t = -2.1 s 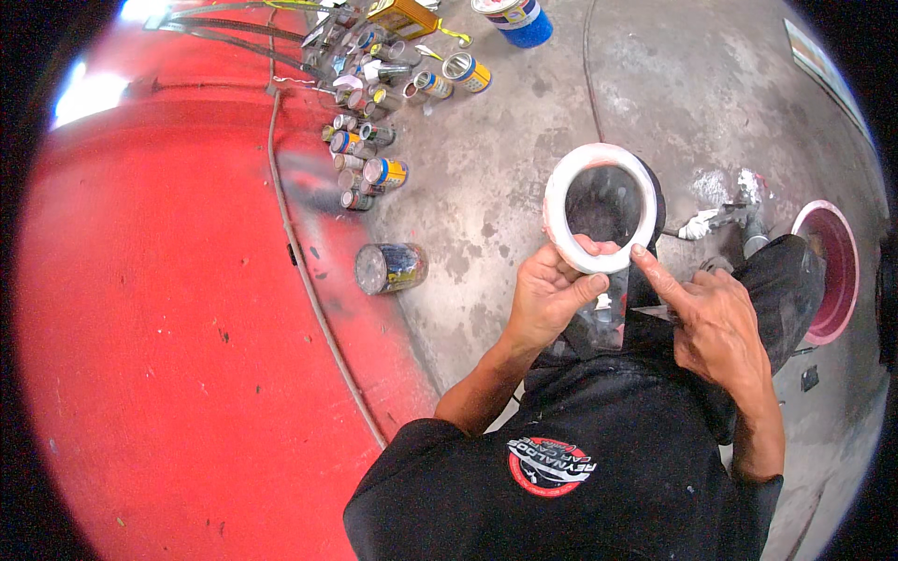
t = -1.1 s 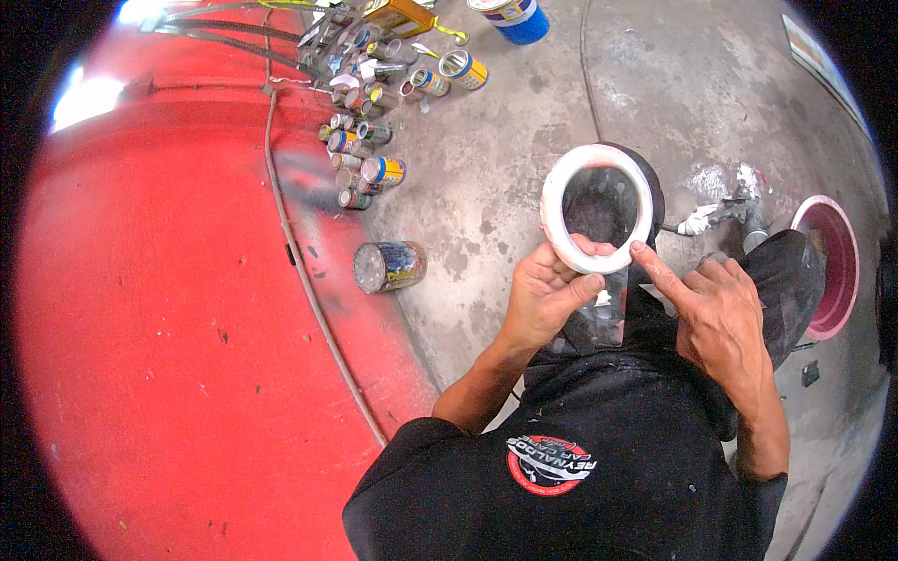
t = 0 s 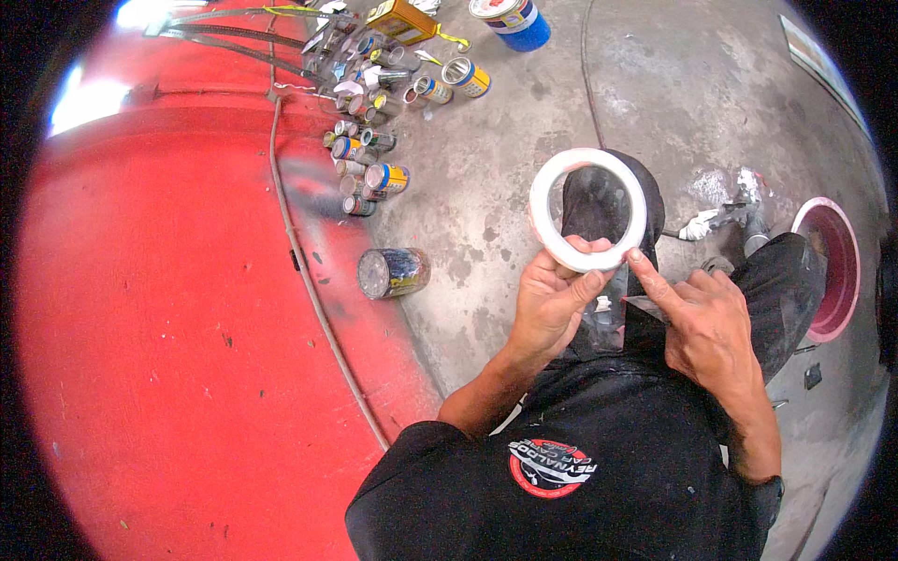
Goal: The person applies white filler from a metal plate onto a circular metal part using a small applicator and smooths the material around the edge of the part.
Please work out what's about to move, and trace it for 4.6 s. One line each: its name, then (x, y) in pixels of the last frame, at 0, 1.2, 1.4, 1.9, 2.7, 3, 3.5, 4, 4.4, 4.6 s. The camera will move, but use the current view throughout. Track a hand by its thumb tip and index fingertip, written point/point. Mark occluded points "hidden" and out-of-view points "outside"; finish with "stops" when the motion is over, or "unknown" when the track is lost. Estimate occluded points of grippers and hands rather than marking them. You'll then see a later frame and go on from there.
flat metal putty scraper: (650, 309) (652, 310) (649, 313) (662, 297) (680, 272) (679, 276) (687, 303) (742, 242) (733, 255) (727, 264)
left hand: (596, 278)/(585, 244) (605, 293)/(595, 263) (603, 293)/(595, 262) (598, 289)/(586, 256) (574, 262)/(569, 225) (570, 257)/(571, 222) (562, 246)/(570, 213) (572, 253)/(570, 222) (563, 249)/(564, 219) (545, 243)/(546, 211)
right hand: (676, 316)/(633, 253) (683, 316)/(635, 261) (677, 321)/(628, 266) (676, 311)/(629, 256) (716, 301)/(692, 217) (719, 303)/(695, 219) (722, 324)/(709, 222) (766, 248)/(801, 196) (759, 259)/(777, 215) (752, 275)/(787, 198)

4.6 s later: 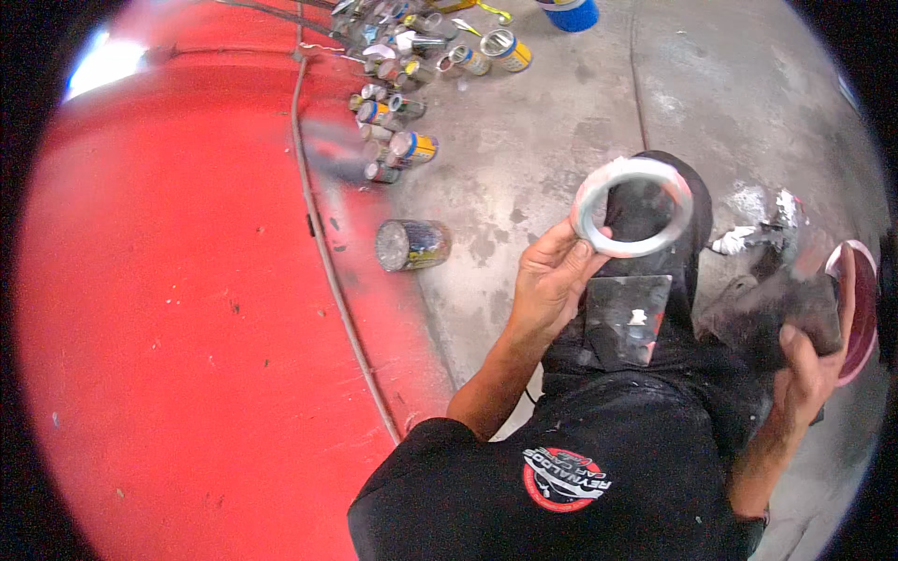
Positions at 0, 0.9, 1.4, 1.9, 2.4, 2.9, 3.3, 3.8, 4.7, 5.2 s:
white-coated metal ring: (633, 208) (659, 229) (648, 251) (643, 249) (647, 248) (654, 239) (654, 240) (654, 242) (642, 247) (643, 245)
flat metal putty scraper: (775, 306) (748, 351) (757, 350) (785, 271) (752, 202) (740, 190) (734, 186) (732, 190) (726, 174) (728, 176)
left hand: (591, 245)/(596, 210) (599, 241)/(617, 214) (599, 242)/(609, 223) (587, 234)/(601, 221) (594, 231)/(606, 218) (607, 210)/(615, 206) (608, 215)/(616, 209) (606, 219)/(614, 212) (589, 230)/(602, 218) (594, 229)/(607, 219)
right hand: (798, 326)/(841, 251) (757, 371)/(805, 268) (768, 365)/(818, 268) (810, 274)/(843, 219) (776, 196)/(795, 135) (760, 181)/(775, 121) (753, 180)/(773, 116) (748, 183)/(770, 122) (747, 167)/(754, 115) (746, 166)/(748, 111)

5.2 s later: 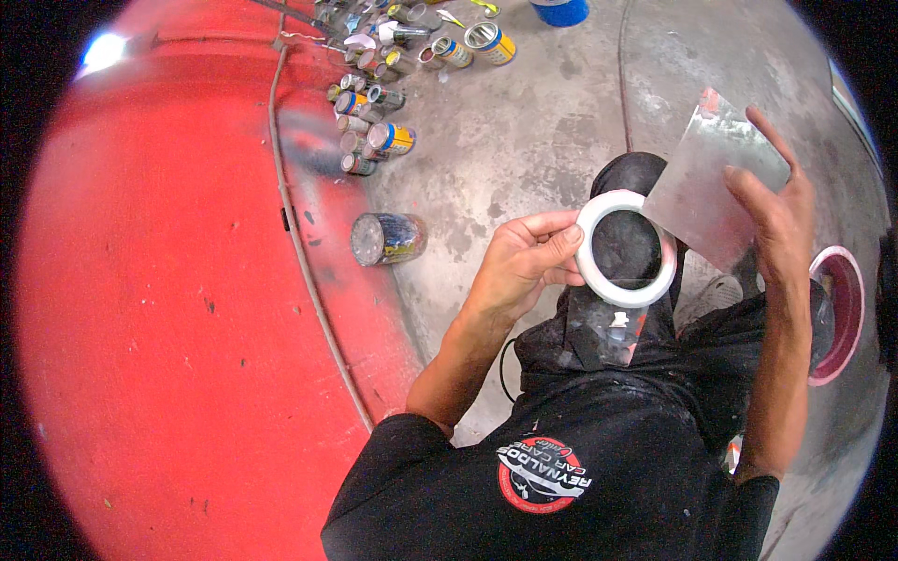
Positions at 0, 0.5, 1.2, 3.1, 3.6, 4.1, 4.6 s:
white-coated metal ring: (626, 248) (629, 250) (629, 249) (624, 248) (622, 246) (630, 240) (658, 162)
flat metal putty scraper: (716, 182) (716, 185) (712, 181) (698, 174) (686, 175) (849, 238) hidden
left hand: (576, 232)/(589, 220) (580, 235)/(592, 220) (583, 235)/(594, 220) (575, 235)/(586, 220) (571, 231)/(582, 217) (567, 225)/(585, 206) (607, 191)/(608, 166)
right hand: (736, 174)/(741, 118) (736, 174)/(741, 117) (737, 174)/(744, 118) (717, 165)/(712, 92) (711, 169)/(705, 96) (854, 222)/(863, 196) unknown

